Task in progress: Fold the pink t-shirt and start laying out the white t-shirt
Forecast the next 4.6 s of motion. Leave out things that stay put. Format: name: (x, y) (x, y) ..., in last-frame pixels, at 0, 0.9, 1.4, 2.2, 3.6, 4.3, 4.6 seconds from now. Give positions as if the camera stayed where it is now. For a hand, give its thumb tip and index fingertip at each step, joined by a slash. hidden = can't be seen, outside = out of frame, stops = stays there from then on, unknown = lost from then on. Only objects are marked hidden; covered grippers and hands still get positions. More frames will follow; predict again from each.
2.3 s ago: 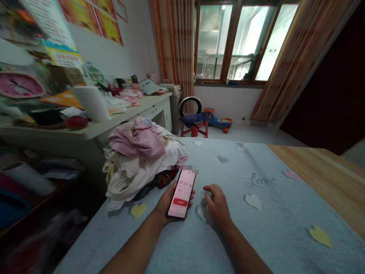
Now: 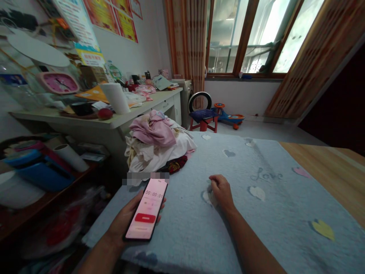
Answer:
smartphone in pink case: (147, 209) (113, 207) (117, 205) (119, 200) (126, 193) stops
pink t-shirt: (154, 128) (154, 128) (154, 128) (154, 128) (159, 128) (181, 125) (209, 198)
left hand: (148, 193)/(159, 193) (128, 201)/(120, 193) (133, 197)/(125, 189) (133, 197)/(124, 191) (149, 125)/(149, 124) (212, 129)/(218, 128) (214, 190)/(227, 184)
right hand: (213, 181)/(209, 179) (213, 182)/(209, 180) (213, 182)/(209, 180) (213, 182)/(209, 180) (216, 180)/(212, 179) (215, 178)/(213, 175) (216, 180)/(215, 171)

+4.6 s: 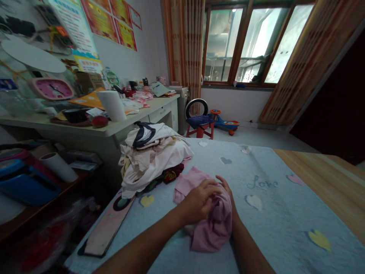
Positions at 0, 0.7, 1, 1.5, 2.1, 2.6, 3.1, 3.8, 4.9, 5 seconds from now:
left hand: (211, 201)/(225, 195) (195, 208)/(204, 194) (193, 196)/(200, 194) (195, 191)/(202, 181) (189, 190)/(191, 179) (188, 188)/(189, 176) (187, 187)/(191, 178) (191, 189)/(196, 182) (194, 176)/(196, 171) (192, 175)/(195, 171)
right hand: (213, 189)/(212, 180) (211, 194)/(208, 191) (218, 190)/(216, 190) (209, 190)/(206, 189) (239, 181)/(241, 177) (223, 181)/(224, 186) (221, 182)/(220, 182) (217, 185)/(219, 188) (233, 179)/(230, 179) (238, 177)/(234, 175)

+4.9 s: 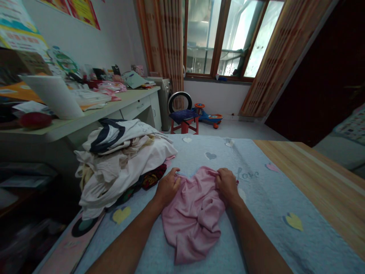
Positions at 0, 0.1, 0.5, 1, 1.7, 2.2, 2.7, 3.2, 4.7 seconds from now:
pink t-shirt: (194, 213) (193, 213) (195, 212) (195, 212) (195, 211) (198, 205) (199, 189) (200, 187) (198, 185)
left hand: (178, 177)/(180, 172) (175, 176)/(179, 171) (173, 180)/(174, 176) (176, 178)/(177, 178) (176, 175)/(178, 174) (179, 167)/(181, 167) (187, 189)/(190, 179) (192, 222)/(196, 200) (194, 222)/(191, 222)
right hand: (218, 175)/(215, 175) (223, 173)/(219, 171) (232, 173)/(228, 172) (229, 171)/(228, 172) (230, 170)/(229, 170) (234, 169)/(234, 164) (229, 171)/(233, 165) (240, 170)/(240, 163) (218, 190)/(213, 186)

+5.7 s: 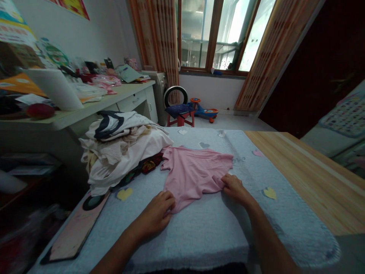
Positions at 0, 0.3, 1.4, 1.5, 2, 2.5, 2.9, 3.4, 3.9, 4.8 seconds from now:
pink t-shirt: (193, 173) (193, 173) (197, 181) (197, 181) (198, 186) (197, 186) (197, 184) (198, 187) (196, 189) (194, 184)
left hand: (166, 216)/(171, 214) (171, 205)/(172, 207) (161, 208)/(164, 208) (160, 209)/(162, 210) (163, 218)/(163, 222) (167, 211)/(169, 211) (189, 212)/(198, 204) (190, 213)/(198, 197) (181, 160)/(183, 161) (178, 150)/(180, 150)
right hand: (225, 187)/(221, 186) (215, 186)/(210, 179) (244, 211)/(236, 209) (245, 212)/(238, 211) (241, 210)/(238, 215) (228, 204)/(225, 204) (214, 199)/(210, 188) (222, 184)/(222, 183) unknown

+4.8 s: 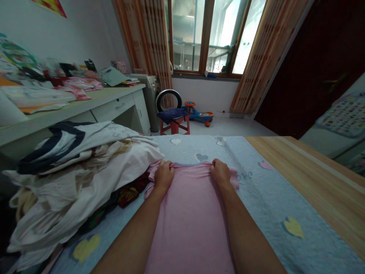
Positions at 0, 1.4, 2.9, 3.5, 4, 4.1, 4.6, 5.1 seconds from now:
left hand: (171, 167)/(173, 166) (178, 169)/(180, 164) (186, 174)/(183, 166) stops
right hand: (215, 166)/(212, 165) (208, 167)/(207, 162) (226, 166)/(228, 169) (227, 166)/(232, 164) (235, 165)/(234, 159) (231, 164)/(231, 158) (204, 170)/(206, 161) (215, 166)/(212, 163)

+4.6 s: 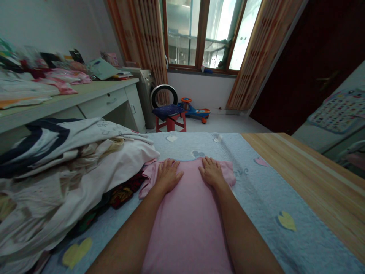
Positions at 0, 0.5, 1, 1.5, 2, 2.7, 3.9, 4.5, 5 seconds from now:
pink t-shirt: (190, 212) (191, 212) (191, 211) (191, 212) (190, 215) (190, 216) (186, 218) (183, 218) (183, 219)
left hand: (182, 172)/(180, 164) (182, 172)/(180, 164) (182, 172)/(179, 164) (182, 172)/(179, 163) (181, 172)/(179, 164) (181, 172)/(179, 163) (178, 169)/(180, 165) (149, 182)/(153, 174) (151, 186)/(146, 175)
right hand: (200, 167)/(202, 159) (212, 163)/(208, 160) (222, 161)/(218, 157) (217, 163)/(213, 162) (209, 176)/(213, 167) (218, 173)/(220, 165) (201, 179)/(200, 171) (194, 182)/(197, 169) (174, 184)/(172, 176)

